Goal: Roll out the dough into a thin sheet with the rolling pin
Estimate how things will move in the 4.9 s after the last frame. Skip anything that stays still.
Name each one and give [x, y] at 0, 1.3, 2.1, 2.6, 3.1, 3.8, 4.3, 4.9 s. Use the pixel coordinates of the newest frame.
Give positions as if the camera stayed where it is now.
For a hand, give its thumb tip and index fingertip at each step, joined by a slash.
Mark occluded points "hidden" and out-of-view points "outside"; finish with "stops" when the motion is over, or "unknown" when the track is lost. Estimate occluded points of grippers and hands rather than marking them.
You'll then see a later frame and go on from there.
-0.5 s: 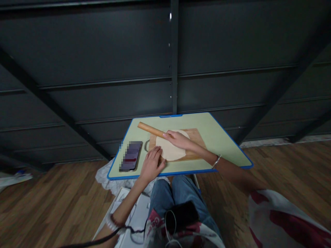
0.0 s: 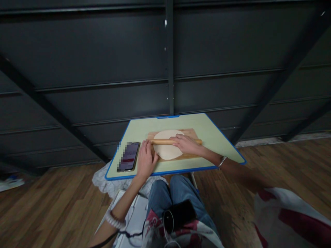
wooden rolling pin: [173, 142] [175, 152] [176, 153] [176, 153] [180, 143] [198, 138] [212, 137] [185, 144]
flat round dough sheet: [170, 145] [170, 145] [170, 145] [170, 145] [171, 143] [173, 136] [174, 136] [168, 144]
left hand: [156, 152]/[152, 141] [162, 155]/[164, 152] [166, 162]/[166, 155] [169, 158]/[166, 155] [168, 157]/[167, 156] [174, 134]/[176, 138] [162, 122]/[164, 120] [147, 137]/[148, 131]
right hand: [174, 144]/[169, 140] [181, 151]/[179, 151] [183, 155]/[182, 152] [183, 156]/[180, 150] [187, 147]/[185, 145] [203, 141]/[201, 147] [218, 140]/[212, 147] [193, 147]/[191, 146]

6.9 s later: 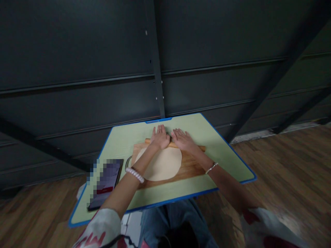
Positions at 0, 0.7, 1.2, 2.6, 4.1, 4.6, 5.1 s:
wooden rolling pin: [174, 145] [172, 159] [172, 169] [184, 155] [170, 158] [165, 148] [170, 156]
left hand: [168, 135]/[164, 126] [162, 159]/[163, 148] [161, 171]/[160, 156] [189, 144]/[189, 139] [160, 155]/[155, 145] [152, 142]/[150, 143] [164, 156]/[161, 150]
right hand: [172, 136]/[173, 132] [168, 163]/[169, 152] [177, 178]/[169, 167] [188, 164]/[187, 151] [174, 148]/[173, 141] [162, 133]/[163, 130] [172, 145]/[167, 139]

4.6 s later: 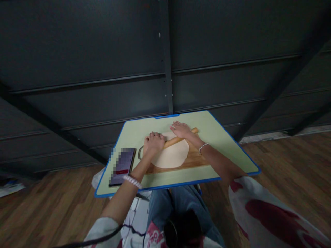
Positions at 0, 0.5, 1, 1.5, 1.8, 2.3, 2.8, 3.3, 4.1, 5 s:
wooden rolling pin: [173, 141] [177, 148] [186, 156] [190, 161] [188, 159] [176, 158] [176, 162] [175, 161] [173, 147] [171, 140]
left hand: [162, 135]/[159, 136] [173, 147]/[170, 142] [176, 172]/[183, 152] [179, 172]/[188, 160] [178, 171]/[186, 158] [165, 165]/[168, 158] [163, 170]/[167, 163] [173, 170]/[169, 154] [174, 148]/[166, 137] [164, 131]/[161, 132]
right hand: [170, 127]/[171, 125] [180, 138]/[175, 133] [191, 154]/[183, 150] [196, 161]/[189, 157] [194, 159]/[187, 154] [182, 160]/[179, 155] [188, 163]/[184, 156] [185, 161]/[182, 148] [175, 136]/[177, 135] [174, 125]/[176, 128]

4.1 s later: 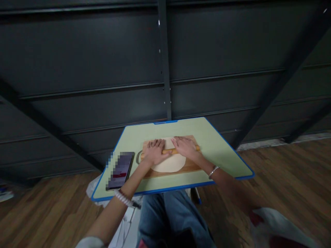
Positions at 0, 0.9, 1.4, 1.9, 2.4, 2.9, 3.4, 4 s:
wooden rolling pin: [171, 152] [169, 144] [170, 150] [171, 157] [172, 163] [170, 151] [169, 144] [169, 143]
left hand: [171, 152]/[164, 141] [162, 136]/[160, 137] [166, 145]/[161, 137] [167, 160]/[163, 148] [166, 172]/[165, 157] [167, 146]/[165, 140] [165, 136]/[164, 139] [166, 135]/[165, 137]
right hand: [173, 140]/[175, 140] [172, 130]/[174, 133] [170, 144]/[171, 137] [172, 159]/[169, 152] [177, 165]/[168, 162] [170, 143]/[171, 140] [167, 131]/[171, 135] [168, 130]/[171, 133]

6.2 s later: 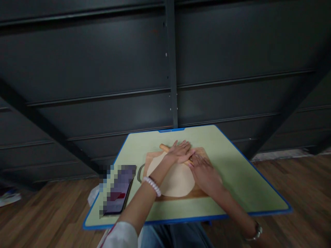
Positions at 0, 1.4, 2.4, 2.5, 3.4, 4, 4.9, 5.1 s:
wooden rolling pin: [188, 163] [180, 169] [172, 178] [172, 177] [168, 160] [171, 180] [171, 185] [172, 179]
left hand: [195, 151]/[192, 146] [182, 166]/[181, 154] [169, 191]/[161, 173] [172, 190]/[160, 171] [157, 157]/[155, 149] [153, 193]/[167, 179] [155, 195]/[160, 187] [153, 186]/[154, 186]
right hand: [190, 164]/[191, 155] [187, 178]/[179, 171] [179, 180]/[171, 171] [175, 178]/[168, 167] [161, 151]/[159, 148] [174, 182]/[164, 176] [171, 183]/[166, 184] [168, 175]/[166, 178]

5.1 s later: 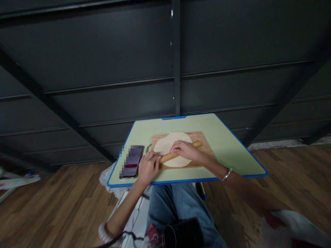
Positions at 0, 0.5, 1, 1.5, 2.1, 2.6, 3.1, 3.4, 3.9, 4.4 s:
wooden rolling pin: [175, 154] [174, 155] [172, 155] [170, 151] [175, 156] [174, 155] [175, 159] [174, 152] [173, 142] [174, 148]
left hand: [160, 158]/[161, 159] [163, 163]/[160, 154] [167, 162]/[160, 153] [159, 150]/[155, 150] [167, 164]/[163, 153] [170, 160]/[164, 150] [170, 169]/[165, 155] [171, 153]/[165, 141] [168, 132]/[162, 129] [167, 144]/[165, 137]
right hand: [172, 150]/[170, 154] [171, 149]/[167, 143] [170, 149]/[167, 146] [166, 143]/[164, 141] [174, 157]/[173, 154] [175, 157]/[174, 153] [187, 159]/[181, 151] [182, 149]/[179, 141] [176, 130]/[175, 126] [181, 142]/[178, 135]

